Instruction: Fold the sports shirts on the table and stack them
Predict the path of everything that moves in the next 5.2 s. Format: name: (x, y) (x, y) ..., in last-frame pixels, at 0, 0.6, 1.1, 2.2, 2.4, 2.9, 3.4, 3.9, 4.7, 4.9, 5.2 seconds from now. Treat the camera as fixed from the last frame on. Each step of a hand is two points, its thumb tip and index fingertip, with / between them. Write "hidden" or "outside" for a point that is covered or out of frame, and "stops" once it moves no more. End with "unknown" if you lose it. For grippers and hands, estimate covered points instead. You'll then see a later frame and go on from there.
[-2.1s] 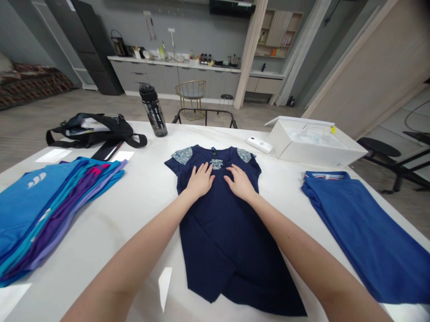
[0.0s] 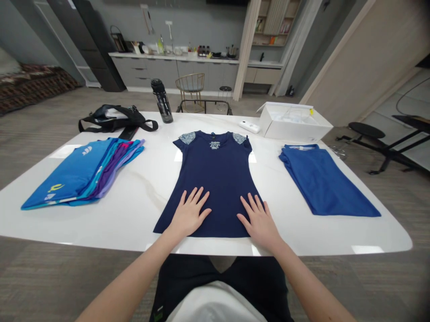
left hand: (209, 209)/(210, 193) (207, 179)/(206, 170) (199, 160)/(195, 152) (194, 136)/(187, 135) (199, 138)/(194, 132) (207, 165)/(205, 156) (203, 176)/(200, 166) (210, 181)/(209, 172) (258, 215)/(259, 198) (262, 223)/(266, 205) (245, 193)/(246, 182)
right hand: (239, 215)/(241, 197) (237, 182)/(236, 177) (233, 168)/(236, 160) (233, 140)/(241, 138) (231, 139)/(238, 135) (232, 162)/(233, 156) (236, 174)/(237, 165) (236, 174)/(237, 165) (246, 174)/(245, 165) (248, 175)/(246, 167) (244, 174)/(243, 166)

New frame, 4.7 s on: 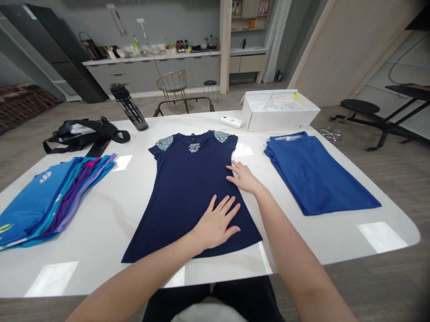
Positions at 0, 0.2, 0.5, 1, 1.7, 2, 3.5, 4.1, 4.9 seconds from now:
navy sports shirt with patterned shoulders: (193, 192) (193, 192) (194, 192) (193, 194) (191, 196) (193, 197) (206, 186) (193, 195) (190, 198)
left hand: (240, 228)/(241, 205) (244, 238)/(248, 214) (225, 202)/(226, 188) (237, 237)/(244, 218) (232, 233)/(240, 227) (224, 224)/(231, 223) (213, 127)/(216, 126) (187, 137)/(183, 143) (187, 147)/(188, 144)
right hand: (228, 177)/(227, 167) (230, 178)/(228, 168) (226, 177)/(225, 168) (236, 196)/(232, 187) (233, 182)/(232, 177) (231, 153)/(232, 149) (225, 127)/(227, 132) (200, 139)/(199, 139) (201, 144)/(202, 145)

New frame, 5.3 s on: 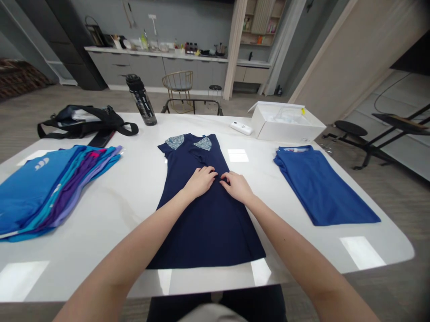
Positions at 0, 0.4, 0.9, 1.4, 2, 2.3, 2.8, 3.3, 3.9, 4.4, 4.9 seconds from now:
navy sports shirt with patterned shoulders: (203, 200) (198, 199) (199, 202) (197, 202) (194, 199) (193, 201) (195, 202) (198, 206) (196, 202) stops
left hand: (214, 180)/(218, 176) (232, 211)/(236, 207) (252, 254)/(254, 250) (245, 247)/(247, 247) (212, 260)/(220, 255) (214, 265)/(220, 262) (206, 237)/(209, 235) (201, 166)/(200, 163) (201, 145)/(199, 145) (199, 139)/(198, 138) (214, 165)/(215, 159)
right hand: (222, 183)/(221, 181) (237, 218)/(238, 211) (257, 264)/(256, 255) (256, 257)/(256, 253) (246, 264)/(237, 256) (250, 267)/(239, 261) (234, 238)/(234, 238) (218, 167)/(222, 167) (211, 141)/(211, 136) (216, 138)/(217, 140) (214, 153)/(216, 149)

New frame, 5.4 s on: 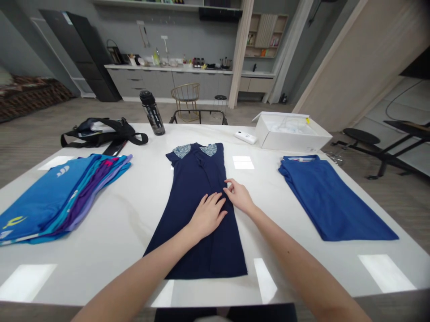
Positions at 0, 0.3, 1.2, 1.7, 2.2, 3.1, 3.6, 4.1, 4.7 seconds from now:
navy sports shirt with patterned shoulders: (200, 209) (197, 208) (198, 210) (198, 212) (201, 214) (200, 206) (199, 198) (209, 204) (209, 208)
left hand: (225, 211)/(226, 199) (231, 240)/(233, 222) (237, 261)/(237, 235) (234, 259)/(236, 240) (205, 220)/(210, 212) (171, 155)/(166, 154) (181, 138)/(180, 139) (205, 148)/(209, 145) (206, 157)/(208, 154)
right hand: (226, 188)/(224, 183) (232, 189)/(229, 186) (231, 210)/(230, 198) (231, 216)/(228, 203) (232, 214)/(229, 205) (187, 147)/(185, 143) (189, 140)/(187, 139) (214, 140)/(215, 149) (220, 152)/(221, 148)

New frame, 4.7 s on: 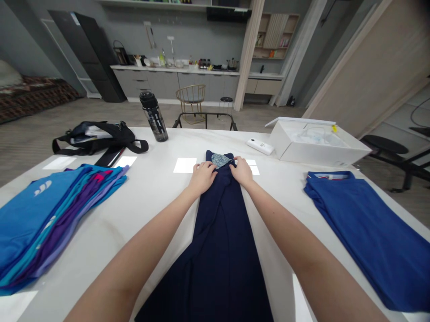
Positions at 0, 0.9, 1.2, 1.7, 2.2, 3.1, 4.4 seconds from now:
navy sports shirt with patterned shoulders: (219, 237) (222, 251) (225, 254) (227, 260) (230, 263) (232, 270) (231, 240)
left hand: (216, 171)/(218, 167) (208, 239)/(209, 234) (205, 266)/(204, 254) outside outside outside (224, 302)/(228, 300)
right hand: (232, 164)/(233, 160) (215, 229)/(211, 229) (219, 237)/(216, 233) (233, 270)/(224, 264) outside outside (283, 314)/(254, 313)

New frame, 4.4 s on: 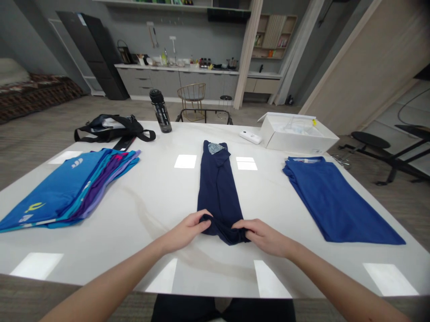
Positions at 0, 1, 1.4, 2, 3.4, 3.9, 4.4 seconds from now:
navy sports shirt with patterned shoulders: (218, 191) (219, 184) (218, 173) (218, 166) stops
left hand: (211, 220)/(214, 223) (208, 190)/(210, 190) (209, 161)/(210, 162) (208, 143)/(209, 142) (216, 164)/(217, 156) (214, 177)/(215, 168) (202, 184)/(205, 182)
right hand: (250, 233)/(231, 232) (226, 191)/(221, 190) (226, 163)/(220, 162) (221, 143)/(220, 142) (218, 161)/(219, 154) (221, 176)/(221, 166) (228, 185)/(225, 181)

